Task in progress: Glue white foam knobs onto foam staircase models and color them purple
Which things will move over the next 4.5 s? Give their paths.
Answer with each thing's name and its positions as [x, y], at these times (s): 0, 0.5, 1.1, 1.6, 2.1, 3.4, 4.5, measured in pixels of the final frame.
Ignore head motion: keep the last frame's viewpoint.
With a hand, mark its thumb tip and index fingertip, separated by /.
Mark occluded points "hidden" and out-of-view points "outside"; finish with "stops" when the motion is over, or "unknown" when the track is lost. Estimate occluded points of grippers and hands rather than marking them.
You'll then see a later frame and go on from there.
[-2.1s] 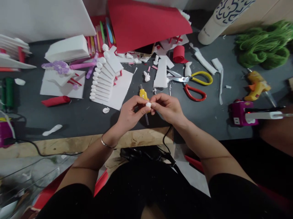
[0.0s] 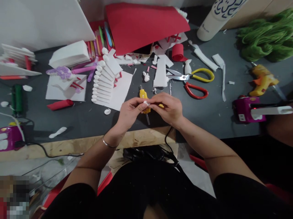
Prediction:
small white foam knob: [146, 103] [147, 103] [147, 105] [146, 104] [149, 103] [131, 91] [129, 89]
left hand: [149, 104]/[148, 103] [152, 109]/[148, 100] [151, 108]/[147, 107] [151, 108]/[149, 103] [146, 108]/[147, 100] [134, 92]/[131, 88] [131, 89]/[128, 89]
right hand: [147, 106]/[146, 104] [147, 103]/[147, 104] [147, 106]/[148, 106] [148, 106]/[157, 104] [151, 104]/[160, 107] [146, 107]/[145, 102] [150, 96]/[148, 97]

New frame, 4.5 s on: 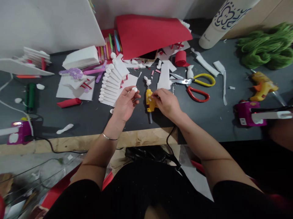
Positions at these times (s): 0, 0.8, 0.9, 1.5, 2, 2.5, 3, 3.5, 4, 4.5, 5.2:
small white foam knob: [135, 89] [133, 87] [134, 87] [138, 91] [139, 92] [138, 92] [139, 93] [140, 94] [139, 93] [140, 93] [137, 92]
yellow hot glue gun: [150, 101] [157, 104] [159, 103] [166, 103] [164, 106] [164, 106] [164, 106] [167, 103] [168, 102] [167, 104] [170, 100]
left hand: [137, 89]/[133, 89] [135, 85]/[133, 89] [136, 86]/[133, 88] [141, 94]/[138, 90] [143, 96]/[138, 92] [143, 96]/[138, 92] [142, 95]/[138, 92] [144, 98]/[139, 95] [143, 97]/[137, 93] [143, 96]/[138, 94] [138, 93]/[136, 92]
right hand: [154, 97]/[151, 99] [156, 107]/[158, 103] [155, 107]/[159, 103] [159, 112]/[159, 111] [155, 113]/[161, 113] [155, 112]/[164, 114] [155, 113]/[164, 114] [158, 110]/[164, 114] [159, 108]/[165, 113] [158, 109]/[165, 114] [160, 105]/[167, 110]

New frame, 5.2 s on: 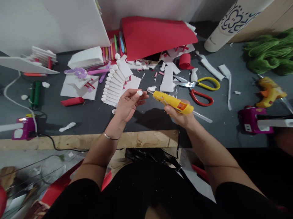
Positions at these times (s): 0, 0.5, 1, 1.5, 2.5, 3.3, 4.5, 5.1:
small white foam knob: [140, 93] [115, 79] [116, 69] [116, 66] [134, 69] [135, 70] [135, 70] [134, 68]
yellow hot glue gun: [173, 103] [149, 111] [143, 112] stops
white foam staircase model with white knobs: [118, 83] [118, 83] [118, 83] [118, 83] [138, 82] [140, 81] stops
left hand: [141, 94]/[139, 93] [119, 78]/[115, 77] [119, 71]/[118, 68] [120, 69]/[118, 67] [135, 72]/[135, 70] [136, 73]/[136, 72] [137, 73]/[135, 70] [133, 69]/[134, 69]
right hand: [162, 108]/[169, 113] [148, 118]/[149, 111] [146, 119]/[141, 110] [133, 79]/[133, 77] [137, 78]/[142, 81] [138, 80]/[143, 82] stops

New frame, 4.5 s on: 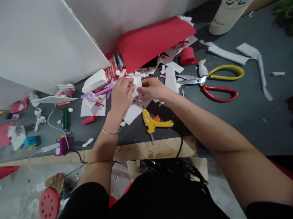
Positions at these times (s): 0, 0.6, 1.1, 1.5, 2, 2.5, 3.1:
white foam staircase model with white knobs: [137, 96] [136, 95] [134, 97] [135, 96] [132, 96] [130, 98] hidden
left hand: [136, 85]/[135, 82] [132, 82]/[133, 81] [137, 82]/[137, 80] [136, 81]/[136, 79] [122, 80]/[124, 85] [120, 94]/[118, 88] [122, 88]/[131, 79]
right hand: [139, 91]/[141, 93] [138, 91]/[142, 93] [138, 92]/[142, 93] [138, 91]/[143, 93] [139, 90]/[142, 92] [139, 85]/[145, 89] unknown

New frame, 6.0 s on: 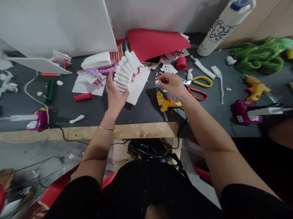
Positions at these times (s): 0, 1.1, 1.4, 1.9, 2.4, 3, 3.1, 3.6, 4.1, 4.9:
small white foam knob: [127, 54] [130, 59] stops
curled white foam strip: [158, 83] [154, 90] [157, 86] [156, 88] [154, 90] [150, 92] [150, 94] [152, 90] stops
left hand: [131, 91]/[114, 71] [152, 94]/[151, 92] [151, 94]/[151, 93] [150, 94]/[151, 92] [151, 96]/[152, 95] [150, 94]/[147, 96] stops
right hand: [155, 85]/[155, 82] [149, 91]/[152, 92] [153, 86]/[152, 90] [151, 86]/[152, 89] [150, 88]/[150, 90] [149, 93]/[147, 93] stops

